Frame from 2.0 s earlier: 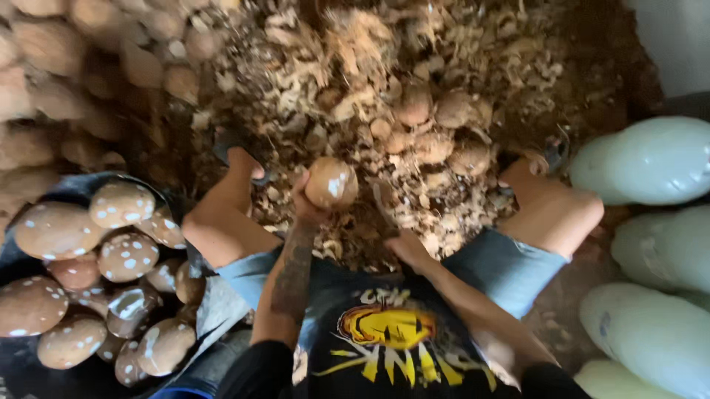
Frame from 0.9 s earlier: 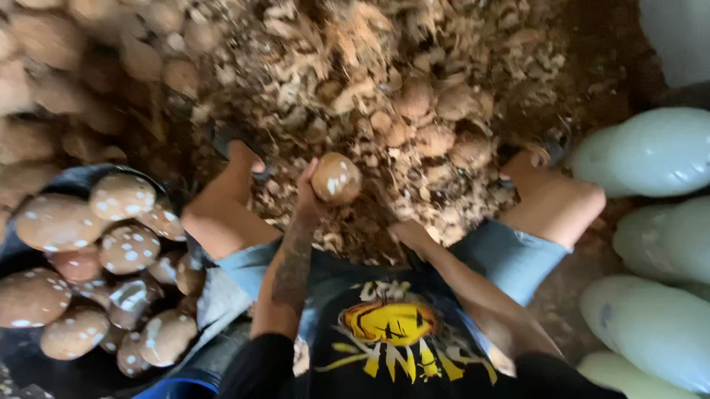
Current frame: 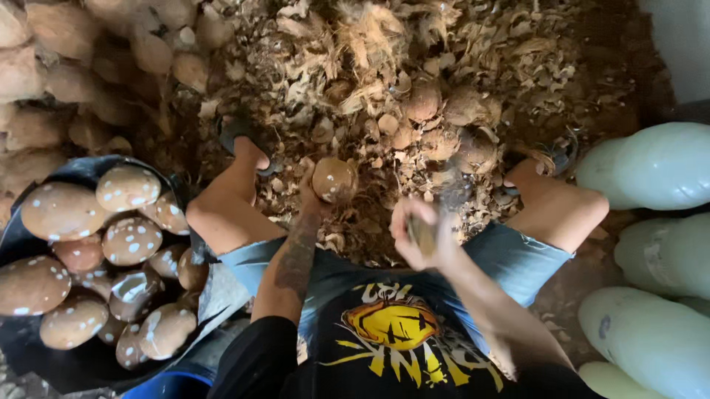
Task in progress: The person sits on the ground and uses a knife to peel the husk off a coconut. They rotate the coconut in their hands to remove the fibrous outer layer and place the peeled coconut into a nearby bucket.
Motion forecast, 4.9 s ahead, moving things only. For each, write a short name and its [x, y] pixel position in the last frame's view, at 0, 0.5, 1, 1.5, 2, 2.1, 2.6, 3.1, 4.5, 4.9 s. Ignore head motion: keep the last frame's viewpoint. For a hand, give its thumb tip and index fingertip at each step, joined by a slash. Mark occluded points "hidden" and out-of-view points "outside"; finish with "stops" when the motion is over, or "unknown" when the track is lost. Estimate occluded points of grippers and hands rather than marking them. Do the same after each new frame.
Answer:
curved knife with black handle: [435, 216] [415, 197] [398, 175] [399, 188] [397, 196] [395, 174] [401, 187] [389, 204] [443, 214] [375, 188]
left hand: [311, 162]/[335, 164] [309, 164]/[336, 164] [306, 164]/[332, 162] [301, 165]/[329, 162] [308, 162]/[337, 161] [311, 165]/[338, 165] [299, 155]/[324, 152] [310, 163]/[337, 161] [309, 164]/[328, 163] [314, 168]/[337, 170]
right hand: [390, 229]/[398, 237] [400, 229]/[404, 236] [401, 229]/[404, 234] [397, 231]/[402, 245] [396, 238]/[397, 234] [398, 233]/[404, 240] [399, 234]/[404, 237] [391, 240]/[392, 233] [397, 228]/[402, 233] [388, 245]/[389, 246]

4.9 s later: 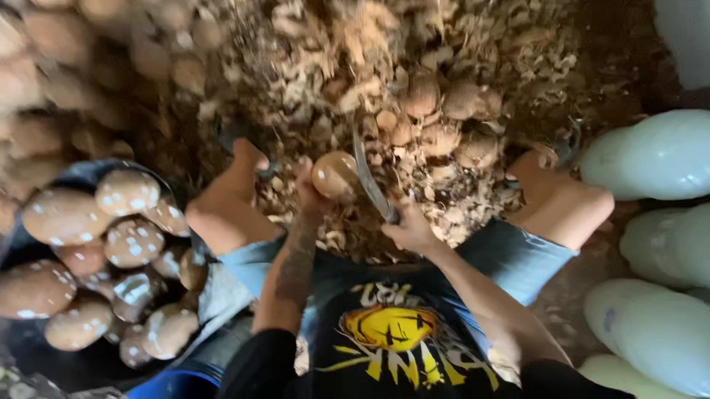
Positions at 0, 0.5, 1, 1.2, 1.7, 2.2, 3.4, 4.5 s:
curved knife with black handle: [371, 181] [380, 193] [383, 201] [397, 175] [391, 170] [394, 198] [357, 201] [358, 200]
left hand: [309, 161]/[333, 162] [312, 163]/[333, 161] [305, 162]/[327, 157] [307, 161]/[327, 159] [303, 160]/[328, 156] [298, 160]/[317, 158] [301, 154]/[328, 150] [308, 158]/[335, 157]
right hand: [385, 237]/[386, 239] [386, 239]/[385, 225] [383, 243]/[382, 242] [397, 225]/[397, 232] [391, 224]/[396, 234] [388, 234]/[396, 228] [375, 250]/[379, 236] [373, 233]/[375, 212]

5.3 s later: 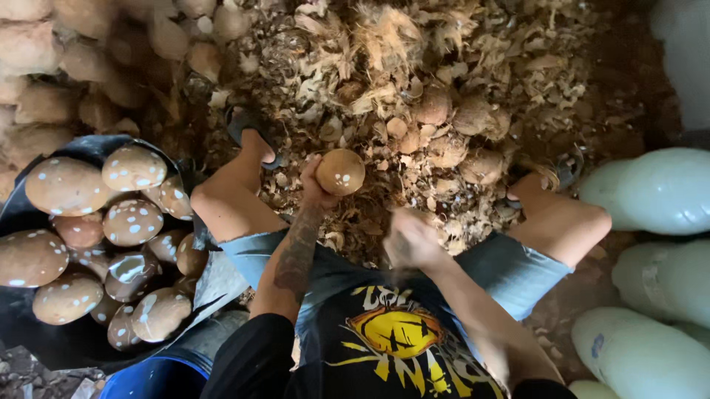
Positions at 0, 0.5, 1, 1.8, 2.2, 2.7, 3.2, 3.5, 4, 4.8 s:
curved knife with black handle: [402, 231] [377, 207] [403, 206] [397, 191] [425, 216] [401, 206] [409, 205] [375, 202] [400, 204] [409, 176]
right hand: [384, 239]/[383, 228] [372, 236]/[376, 215] [390, 239]/[397, 228] [387, 231]/[391, 233] [391, 232]/[400, 228] [389, 241]/[387, 221] [394, 232]/[392, 223] [378, 241]/[375, 239] [402, 231]/[398, 224] [405, 218]/[405, 217]

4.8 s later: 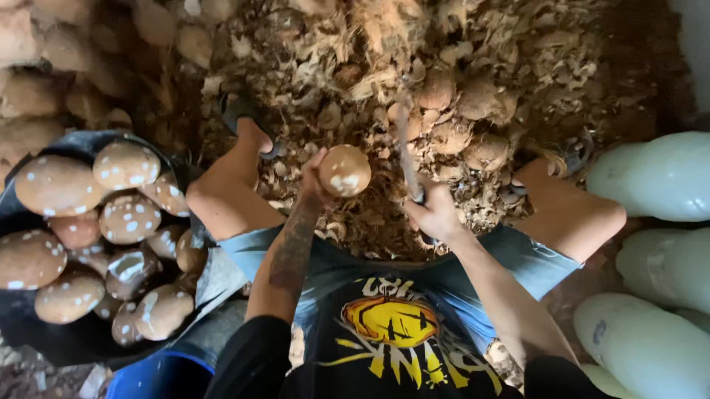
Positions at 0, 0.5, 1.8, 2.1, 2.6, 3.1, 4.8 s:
peeled coconut with white spots: [344, 171] [341, 169] [407, 155] [530, 162] [530, 162] [530, 162] [593, 172]
curved knife with black handle: [409, 166] [391, 196] [432, 157] [508, 172] [664, 151] [660, 155] [669, 321]
left hand: [324, 140]/[345, 143] [320, 147]/[344, 148] [395, 130]/[401, 133] [408, 127]/[408, 123] [474, 200]/[473, 185] [475, 207]/[475, 189] [520, 239]/[525, 187]
right hand: [406, 210]/[405, 209] [390, 232]/[393, 232] [398, 214]/[405, 223] [453, 206]/[463, 210] [595, 166]/[606, 161] [610, 163]/[618, 156] [704, 345]/[707, 337]

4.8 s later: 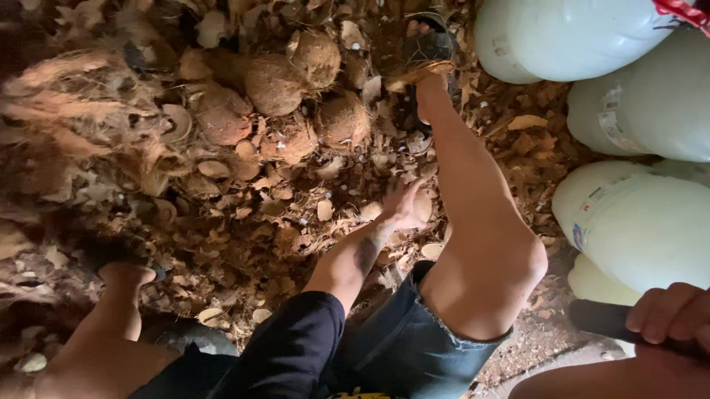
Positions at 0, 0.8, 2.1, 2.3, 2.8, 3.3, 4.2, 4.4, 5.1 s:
peeled coconut with white spots: [415, 207] outside outside outside outside [157, 382] [162, 361] [156, 348] [156, 324]
curved knife with black handle: [616, 319] [424, 328] [265, 290] [265, 318] [247, 332] [254, 286] [285, 299] [257, 265] [189, 112]
left hand: [444, 206]/[409, 156] [232, 278]/[242, 267] [141, 307]/[167, 290] [155, 312]/[187, 293] [162, 314]/[188, 302] [159, 310]/[186, 286] [149, 308]/[174, 288] [151, 305]/[170, 286] [153, 294]/[176, 279]
right hand: [666, 349]/[666, 338] [335, 381]/[350, 391] [299, 330]/[302, 329] [277, 359]/[281, 357] [280, 383]/[273, 363] [291, 329]/[291, 329] [288, 323]/[290, 327] [274, 316]/[278, 299] [190, 164]/[197, 137]

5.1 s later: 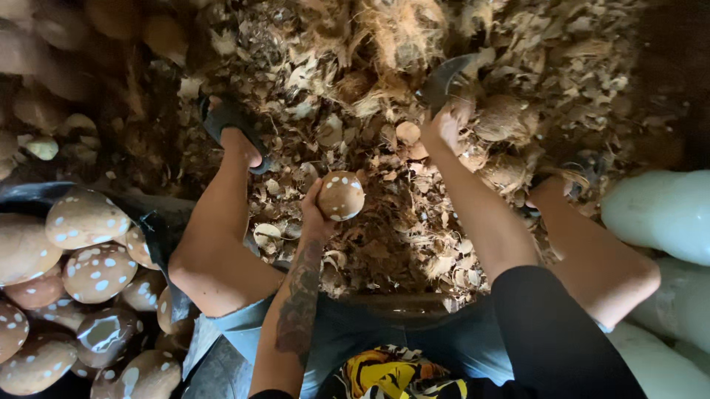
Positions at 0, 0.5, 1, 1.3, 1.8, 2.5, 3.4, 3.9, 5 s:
peeled coconut with white spots: [339, 196] [337, 193] [291, 187] [110, 294] outside outside outside hidden hidden
curved knife with black handle: [444, 86] [427, 78] [428, 92] [428, 92] [428, 92] [428, 92] [428, 92] [428, 92] [442, 108]
brown unpeeled coconut: [355, 88] [355, 88] [355, 88] [355, 88] [355, 88] [355, 88] [355, 88] [355, 88] [327, 105]
left hand: [321, 175]/[333, 178] [322, 177]/[331, 177] [262, 187]/[261, 163] [73, 334]/[62, 310] outside outside [322, 139]/[325, 132] [336, 112]/[340, 114] [334, 83]/[314, 96]
right hand: [418, 115]/[439, 104] [393, 115]/[411, 114] [289, 172]/[294, 139] [120, 279]/[91, 229] outside/[14, 365] outside/[30, 379] [448, 166]/[444, 165] [424, 137]/[449, 123] [436, 150]/[443, 143]

